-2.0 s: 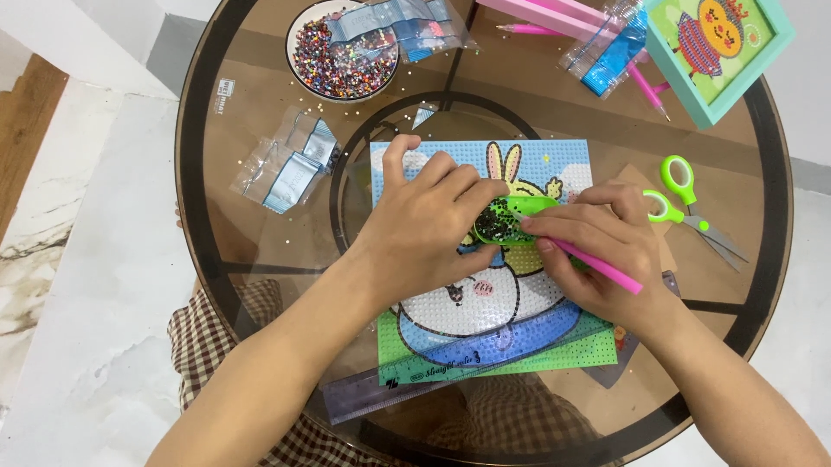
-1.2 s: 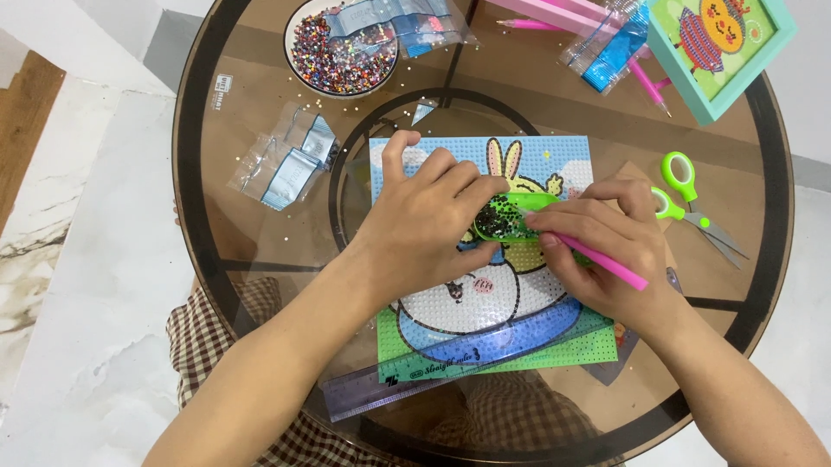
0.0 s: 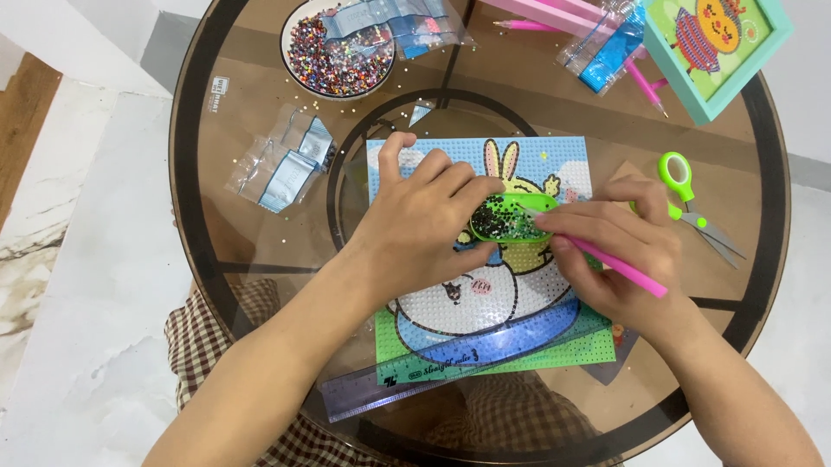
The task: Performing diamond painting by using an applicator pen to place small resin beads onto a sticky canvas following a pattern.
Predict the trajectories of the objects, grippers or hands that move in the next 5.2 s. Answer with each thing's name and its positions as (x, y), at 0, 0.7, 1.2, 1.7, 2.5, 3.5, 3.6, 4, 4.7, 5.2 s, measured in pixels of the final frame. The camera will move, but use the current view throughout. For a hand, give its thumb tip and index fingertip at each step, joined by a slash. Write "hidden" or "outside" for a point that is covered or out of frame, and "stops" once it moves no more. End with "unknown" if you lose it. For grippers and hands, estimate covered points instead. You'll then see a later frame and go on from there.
pink applicator pen: (597, 253) (674, 298) (663, 290) (662, 291) (692, 261) (695, 261) (688, 261) (739, 257) (593, 222) (586, 223)
green bead tray: (513, 218) (513, 213) (513, 213) (513, 212) (484, 181) (487, 187) (486, 188) (494, 199) (510, 220) (511, 220)
translucent purple ruler: (499, 342) (499, 342) (499, 342) (499, 342) (499, 342) (514, 339) stops
left hand: (496, 246)/(494, 189) (494, 239)/(494, 185) (493, 238)/(494, 184) (494, 239)/(494, 183) (476, 210)/(451, 152) (492, 244)/(489, 150) (479, 229)/(467, 149) (483, 230)/(472, 171) (495, 253)/(491, 196) (495, 253)/(494, 197)
right hand: (560, 228)/(544, 225) (629, 279)/(607, 294) (619, 273)/(599, 286) (617, 272)/(597, 288) (636, 254)/(666, 257) (650, 253)/(681, 257) (641, 256)/(674, 263) (707, 224)/(714, 208) (529, 208)/(529, 210) (525, 209)/(526, 211)

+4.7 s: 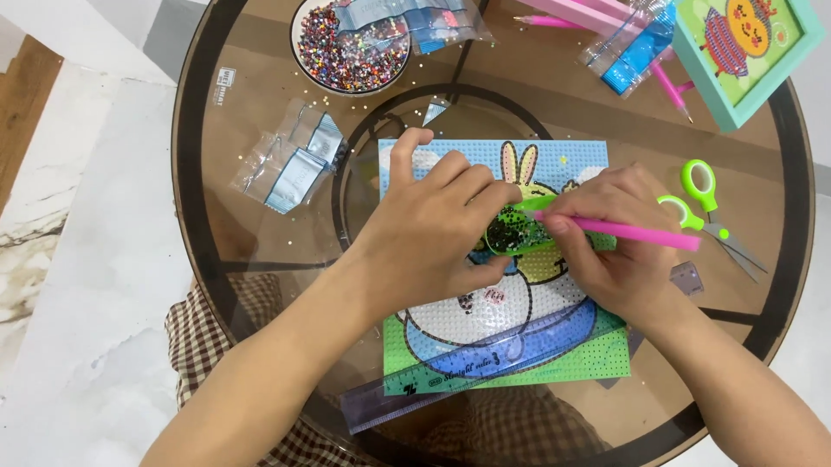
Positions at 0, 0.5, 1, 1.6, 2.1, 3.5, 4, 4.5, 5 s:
pink applicator pen: (614, 230) (607, 230) (704, 258) (693, 301) (681, 302) (700, 279) (769, 296) (623, 217) (599, 225)
green bead tray: (526, 224) (528, 225) (524, 219) (522, 215) (523, 214) (504, 195) (500, 198) (519, 212) (519, 213)
left hand: (509, 258)/(507, 199) (508, 257)/(510, 200) (505, 248)/(502, 192) (502, 245)/(503, 189) (500, 244)/(505, 186) (530, 316)/(534, 155) (485, 240)/(469, 172) (504, 245)/(498, 185) (502, 248)/(499, 190)
right hand: (546, 213)/(546, 215) (542, 213)/(543, 215) (622, 244)/(615, 246) (635, 291)/(624, 293) (618, 291)/(616, 288) (631, 276)/(689, 273) (722, 264)/(737, 262) (545, 215)/(545, 197) (525, 219)/(527, 210)

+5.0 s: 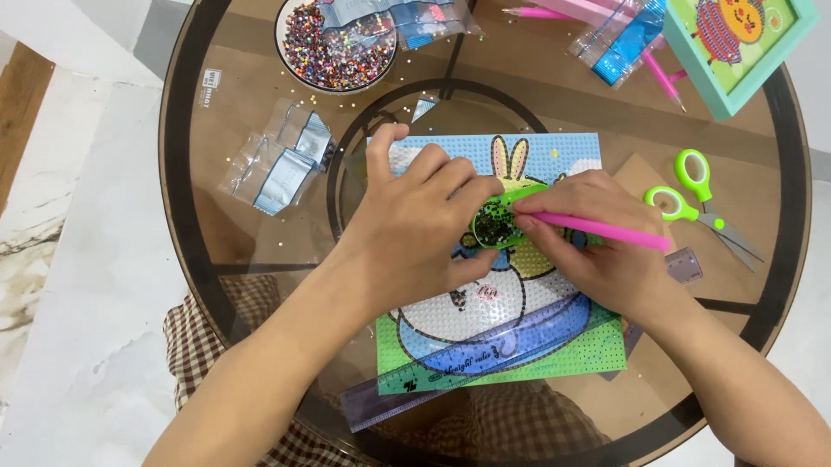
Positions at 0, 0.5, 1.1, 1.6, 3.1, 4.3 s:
pink applicator pen: (592, 227) (589, 229) (726, 284) (700, 310) (775, 312) (715, 318)
left hand: (496, 251)/(491, 193) (496, 249)/(492, 190) (489, 245)/(482, 185) (486, 238)/(485, 178) (487, 241)/(479, 181) (503, 343)/(522, 156)
right hand: (518, 222)/(519, 213) (518, 224)/(519, 213) (621, 279)/(610, 273) (622, 302)/(614, 299) (698, 283)/(681, 275) (671, 303)/(671, 295)

